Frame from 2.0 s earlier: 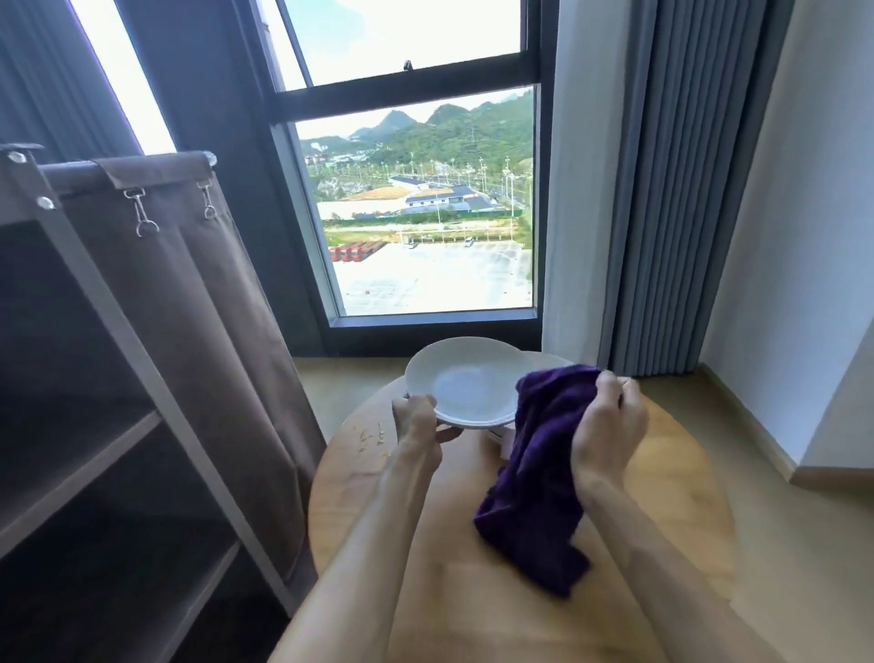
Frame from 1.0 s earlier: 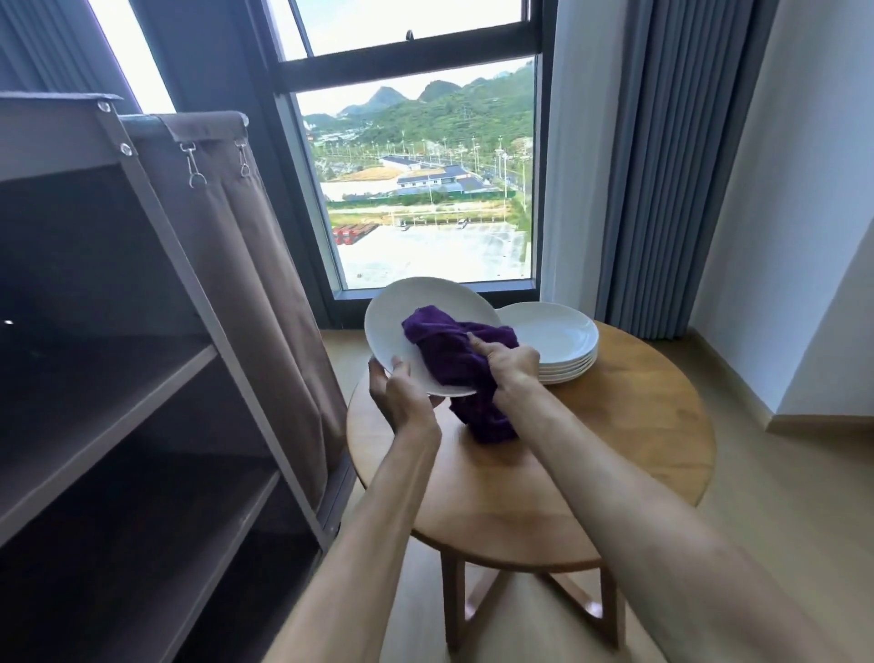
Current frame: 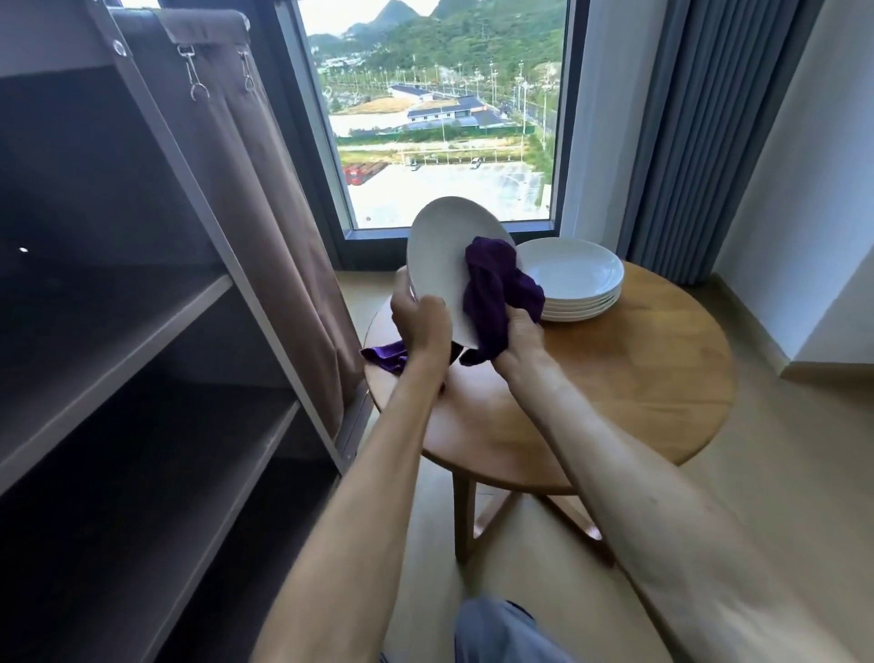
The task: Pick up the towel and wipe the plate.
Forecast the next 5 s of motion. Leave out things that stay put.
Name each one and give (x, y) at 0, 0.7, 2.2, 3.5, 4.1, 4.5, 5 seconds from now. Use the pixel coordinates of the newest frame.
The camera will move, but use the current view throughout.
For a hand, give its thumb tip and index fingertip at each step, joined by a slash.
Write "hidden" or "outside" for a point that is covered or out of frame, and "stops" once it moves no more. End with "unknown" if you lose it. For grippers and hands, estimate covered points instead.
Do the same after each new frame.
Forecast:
purple towel: (494, 290) (502, 259) (471, 267) (455, 253) (490, 331) (478, 315) (464, 315)
white round plate: (457, 271) (464, 279) (455, 294) (461, 288) (423, 280) (430, 277) (430, 275)
left hand: (435, 310)/(437, 274) (436, 327)/(437, 304) (435, 265)/(419, 236) (441, 235)/(418, 233) (404, 291)/(409, 272) (414, 305)/(415, 273) (413, 316)/(378, 282)
right hand: (479, 299)/(489, 297) (499, 266)/(514, 259) (466, 234)/(486, 243) (436, 230)/(444, 222) (452, 315)/(474, 254) (458, 297)/(470, 293) (450, 297)/(464, 301)

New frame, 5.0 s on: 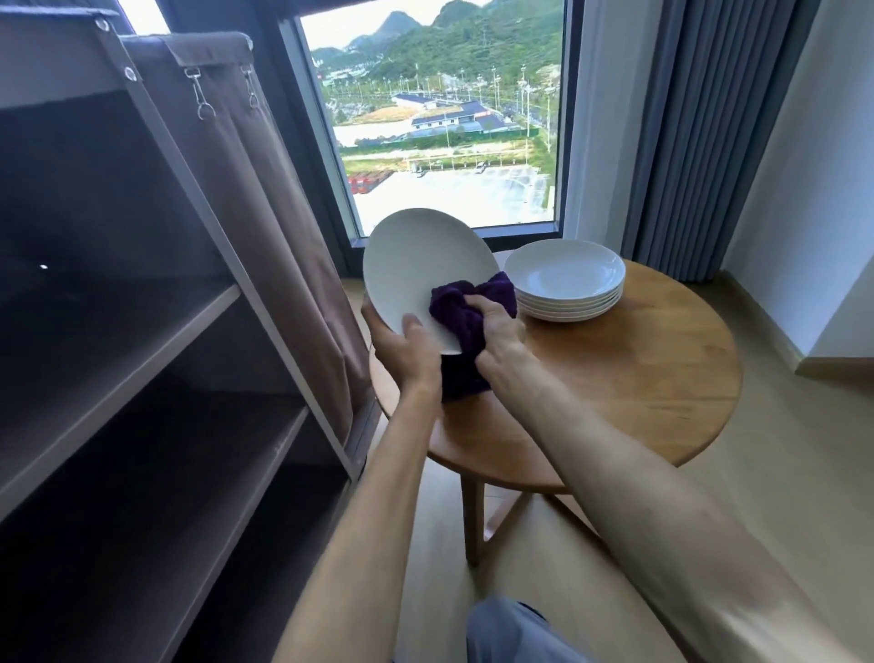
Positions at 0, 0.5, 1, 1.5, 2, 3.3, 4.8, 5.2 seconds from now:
purple towel: (464, 319) (462, 307) (469, 299) (485, 287) (480, 281) (504, 285) (411, 283) (460, 268)
white round plate: (429, 280) (428, 259) (421, 285) (439, 294) (432, 274) (450, 305) (466, 260) (448, 286)
left hand: (413, 321)/(378, 289) (434, 317)/(406, 284) (393, 301)/(384, 259) (406, 317)/(424, 269) (421, 321)/(395, 282) (415, 327)/(403, 309) (407, 247)/(429, 236) (429, 324)/(436, 305)
right hand: (450, 301)/(465, 305) (458, 284)/(470, 293) (459, 278)/(478, 281) (469, 269)/(493, 259) (472, 259)/(493, 255) (490, 278)/(515, 259) (414, 241)/(415, 274) (451, 205)/(457, 198)

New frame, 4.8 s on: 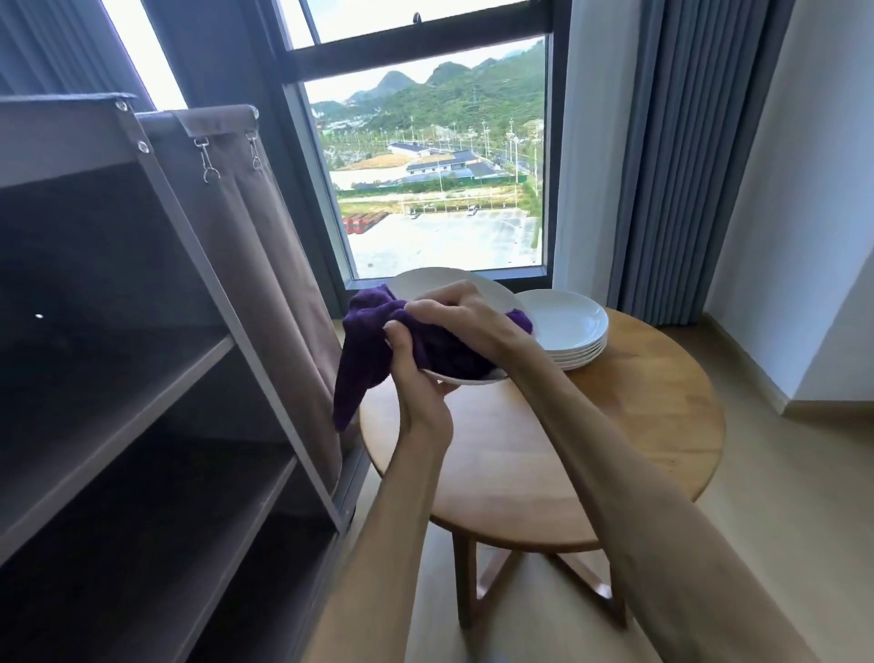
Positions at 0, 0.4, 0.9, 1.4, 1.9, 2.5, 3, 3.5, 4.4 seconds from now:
purple towel: (403, 342) (450, 324) (454, 331) (481, 417) (511, 369) (515, 380) (519, 377) (513, 380) (521, 412)
white round plate: (455, 321) (438, 344) (451, 340) (423, 349) (445, 354) (461, 382) (454, 363) (452, 387) (469, 353)
left hand: (399, 310)/(420, 299) (420, 380)/(427, 361) (440, 315)/(448, 316) (394, 332)/(405, 326) (410, 390)/(411, 363) (443, 324)/(463, 352) (425, 342)/(429, 334) (466, 358)/(458, 350) (435, 346)/(412, 347)
right hand: (406, 303)/(406, 334) (441, 266)/(447, 259) (448, 305)/(432, 299) (455, 371)/(474, 386) (521, 287)/(492, 286) (484, 279)/(501, 309) (508, 284)/(502, 310) (454, 285)/(481, 323) (540, 332)/(515, 343)

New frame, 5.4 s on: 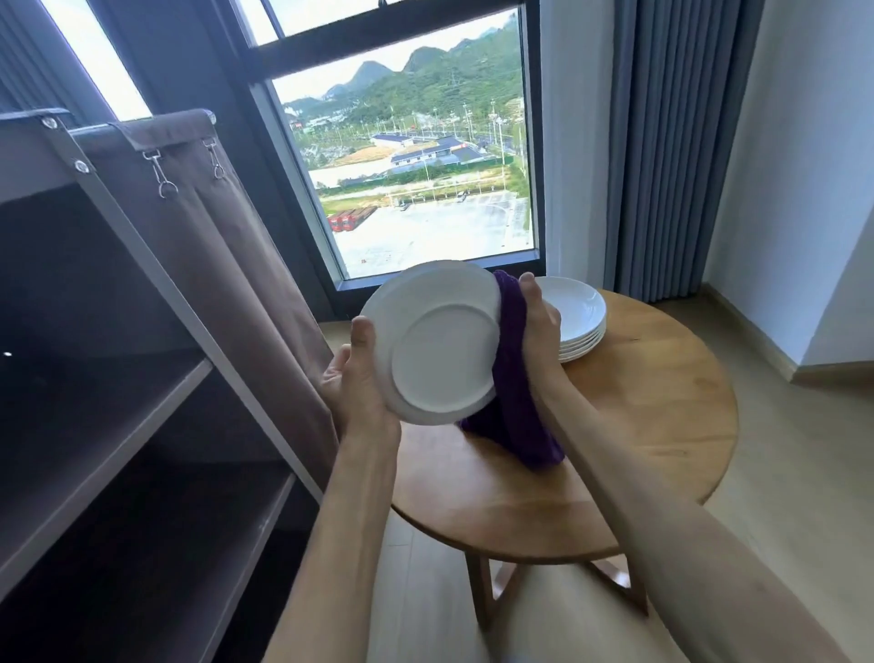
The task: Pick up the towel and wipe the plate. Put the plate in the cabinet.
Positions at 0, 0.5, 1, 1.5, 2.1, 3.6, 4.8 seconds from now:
purple towel: (515, 383) (526, 396) (514, 390) (473, 433) (472, 418) (503, 444) (495, 453)
white round plate: (437, 342) (449, 378) (434, 347) (405, 373) (426, 381) (366, 387) (95, 412)
left hand: (369, 315)/(367, 355) (389, 342)/(387, 337) (403, 330)/(395, 332) (364, 341)/(426, 355) (398, 345)/(436, 341) (308, 388)/(341, 360) (120, 478)/outside
right hand: (516, 275)/(506, 312) (501, 287)/(508, 323) (508, 283)/(494, 314) (433, 337)/(461, 374) (393, 338)/(413, 354) (498, 354)/(515, 359) (180, 330)/(205, 336)

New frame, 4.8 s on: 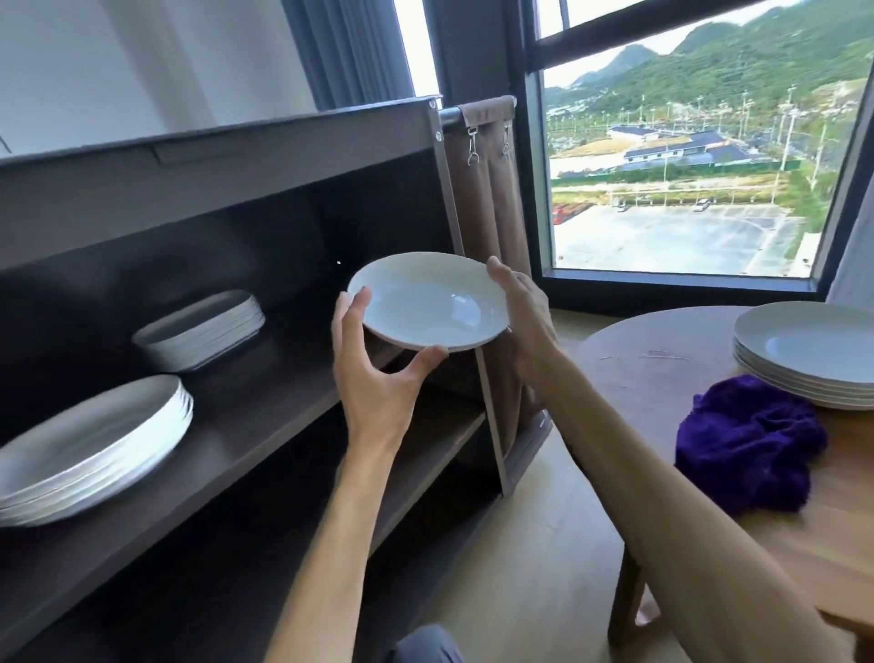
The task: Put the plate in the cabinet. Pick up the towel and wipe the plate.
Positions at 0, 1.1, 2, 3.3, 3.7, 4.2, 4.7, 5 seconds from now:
purple towel: (748, 444) (748, 444) (748, 444) (748, 444) (748, 448) (759, 439) (765, 438) (768, 440)
white round plate: (429, 299) (46, 412) (61, 432) hidden hidden hidden hidden hidden
white round plate: (813, 340) (813, 340) (813, 340) (813, 340) (813, 340) (831, 335) (829, 333) (820, 329)
left hand: (447, 341)/(374, 284) (50, 440)/outside (59, 456)/outside (514, 298)/(482, 267) (715, 306)/(683, 271) (750, 348)/(740, 353) (739, 343)/(737, 352) (727, 327)/(731, 337)
right hand: (485, 260)/(487, 272) (97, 349)/(124, 354) (117, 377)/(128, 380) (544, 279)/(555, 261) (698, 401)/(719, 393) (710, 401)/(737, 385) (741, 405)/(752, 404) (741, 403)/(748, 404)

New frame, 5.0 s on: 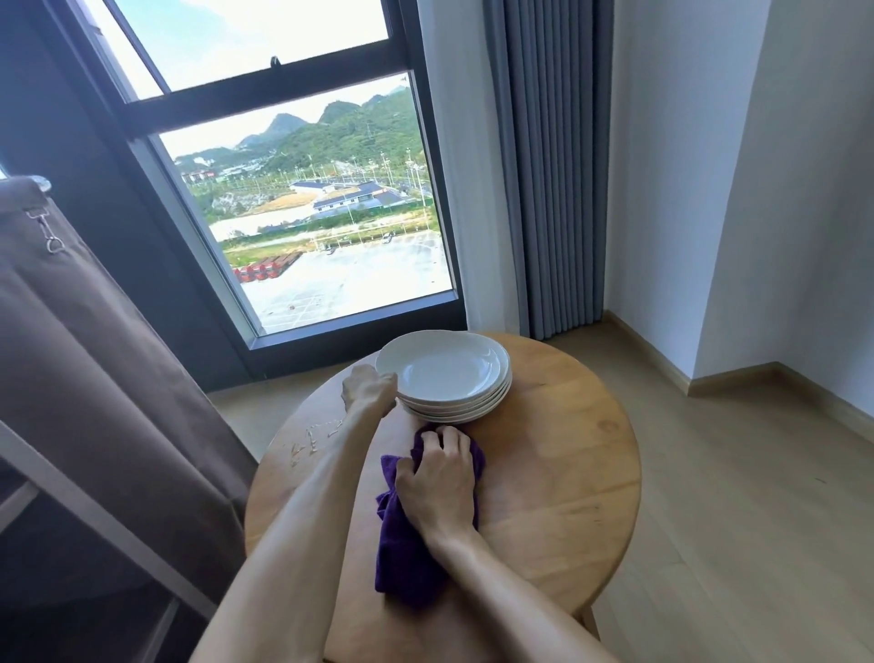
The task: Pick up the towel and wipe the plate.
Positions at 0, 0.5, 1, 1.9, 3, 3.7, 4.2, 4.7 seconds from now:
purple towel: (418, 526) (426, 493) (307, 518) (285, 539) (238, 480) (320, 498) (228, 506) (211, 570)
white round plate: (438, 366) (375, 371) (296, 404) (234, 465) (258, 480) (269, 481) (277, 506) (251, 484)
left hand: (383, 383)/(390, 390) (351, 403)/(346, 398) (304, 449)/(294, 444) (254, 511)/(217, 458) (235, 449)/(257, 417) (252, 475)/(257, 439) (261, 437)/(274, 406) (156, 461)/(258, 438)
right hand: (411, 460)/(420, 453) (495, 412)/(482, 404) (323, 381)/(335, 372) (305, 450)/(333, 445) (260, 433)/(276, 397) (337, 465)/(349, 477) (291, 384)/(276, 401) (241, 511)/(233, 495)

